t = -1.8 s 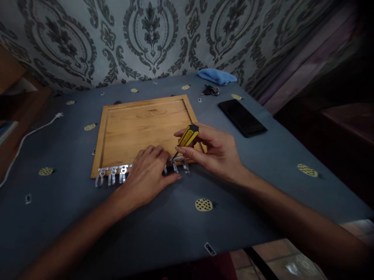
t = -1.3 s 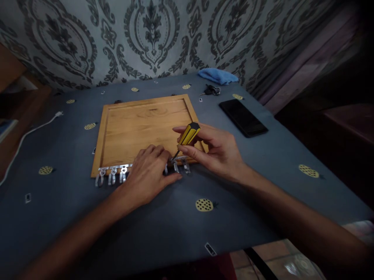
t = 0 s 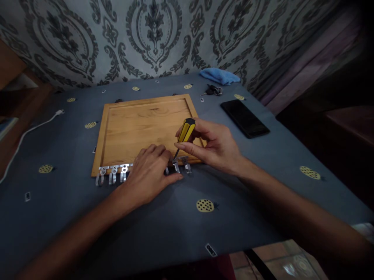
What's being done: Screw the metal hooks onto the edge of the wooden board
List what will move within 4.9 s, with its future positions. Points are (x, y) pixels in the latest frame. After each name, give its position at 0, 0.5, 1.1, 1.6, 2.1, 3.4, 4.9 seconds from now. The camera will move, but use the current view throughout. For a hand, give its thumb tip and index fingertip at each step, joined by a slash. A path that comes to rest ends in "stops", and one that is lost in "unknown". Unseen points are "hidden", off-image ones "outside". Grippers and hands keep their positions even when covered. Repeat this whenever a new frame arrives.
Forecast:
yellow and black screwdriver: (184, 136) (198, 128) (191, 137) stops
right hand: (172, 146)/(184, 145) (180, 134)/(188, 131) (177, 144)/(188, 144) (177, 149)/(183, 145) (182, 147)/(178, 144) (177, 144)/(180, 145) (180, 142)/(181, 139)

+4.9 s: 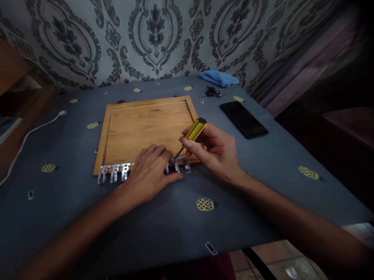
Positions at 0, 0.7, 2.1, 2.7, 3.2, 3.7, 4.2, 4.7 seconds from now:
right hand: (180, 141)/(182, 139) (179, 144)/(183, 143) (181, 145)/(178, 142) (180, 145)/(172, 129) (182, 140)/(180, 126) (180, 142)/(176, 129) (180, 149)/(174, 145) (178, 146)/(178, 142)

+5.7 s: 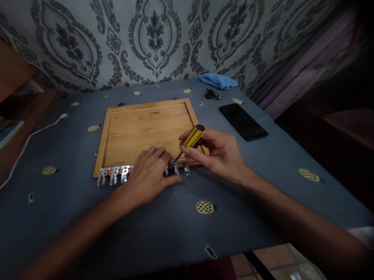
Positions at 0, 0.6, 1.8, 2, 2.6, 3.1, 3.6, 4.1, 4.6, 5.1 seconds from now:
yellow and black screwdriver: (189, 142) (187, 147) (185, 137) (200, 127) (190, 138) (189, 141) (188, 141) (188, 142) (199, 131) (197, 139)
left hand: (181, 178)/(171, 165) (180, 178)/(171, 164) (180, 177)/(170, 164) (180, 177)/(171, 163) (180, 177)/(170, 164) (180, 177)/(171, 164) (180, 176)/(171, 164) (180, 176)/(171, 164) (171, 180)/(160, 160) (163, 175)/(156, 158)
right hand: (178, 148)/(179, 142) (178, 155)/(177, 153) (178, 145)/(172, 131) (186, 135)/(185, 122) (179, 147)/(181, 137) (177, 149)/(182, 146) (175, 150)/(183, 147) (176, 148)/(182, 148) (187, 136)/(188, 126) (187, 144)/(188, 136)

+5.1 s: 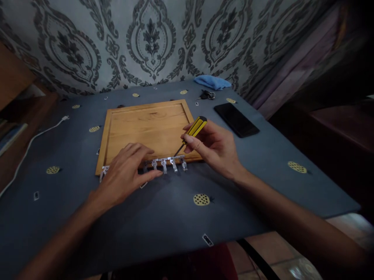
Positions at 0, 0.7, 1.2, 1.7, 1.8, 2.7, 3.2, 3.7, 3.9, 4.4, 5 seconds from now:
yellow and black screwdriver: (192, 135) (175, 130) (173, 132) (174, 134) (174, 134) (177, 134) (178, 136) (172, 126) (174, 132) (176, 135) (177, 137)
left hand: (162, 169)/(155, 155) (182, 129)/(178, 125) (175, 131)/(175, 129) (179, 135)/(177, 132) (179, 135)/(179, 130) (182, 135)/(183, 121) (181, 136)/(188, 124) (176, 127)/(179, 112) (176, 131)/(180, 118) (177, 135)/(185, 122) (179, 138)/(187, 127)
right hand: (182, 139)/(183, 132) (184, 141)/(179, 132) (184, 144)/(175, 141) stops

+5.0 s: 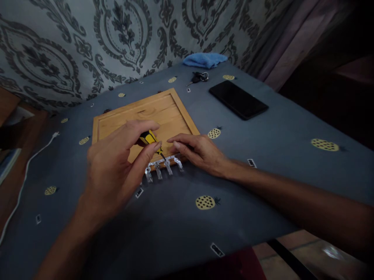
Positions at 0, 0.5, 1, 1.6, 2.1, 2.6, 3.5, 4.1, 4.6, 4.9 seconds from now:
yellow and black screwdriver: (153, 142) (150, 141) (130, 142) (131, 144) (130, 147) (119, 143) (128, 146) (127, 146) (126, 145) (121, 145)
left hand: (156, 143)/(162, 128) (155, 141)/(160, 131) (135, 140)/(138, 128) (136, 142)/(139, 133) (134, 146)/(142, 138) (124, 139)/(127, 131) (132, 144)/(133, 141) (134, 143)/(130, 141) (132, 143)/(130, 141) (126, 141)/(124, 137)

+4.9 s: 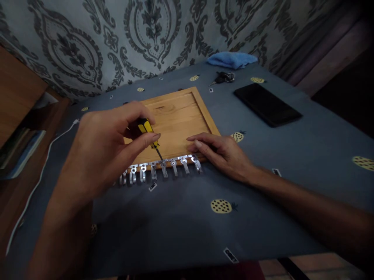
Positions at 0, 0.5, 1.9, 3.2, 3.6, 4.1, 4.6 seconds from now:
yellow and black screwdriver: (151, 136) (162, 138) (166, 138) (143, 126) (147, 134) (152, 137) (154, 138)
left hand: (157, 133)/(155, 128) (170, 136)/(168, 131) (172, 137)/(171, 131) (148, 124)/(149, 117) (152, 131)/(152, 123) (158, 135)/(157, 131) (160, 135)/(159, 131)
right hand: (194, 143)/(185, 141) (194, 143)/(185, 140) (194, 143)/(185, 140) (167, 144)/(157, 148) (166, 145)/(157, 149) (167, 147)/(162, 156) (167, 148)/(165, 160)

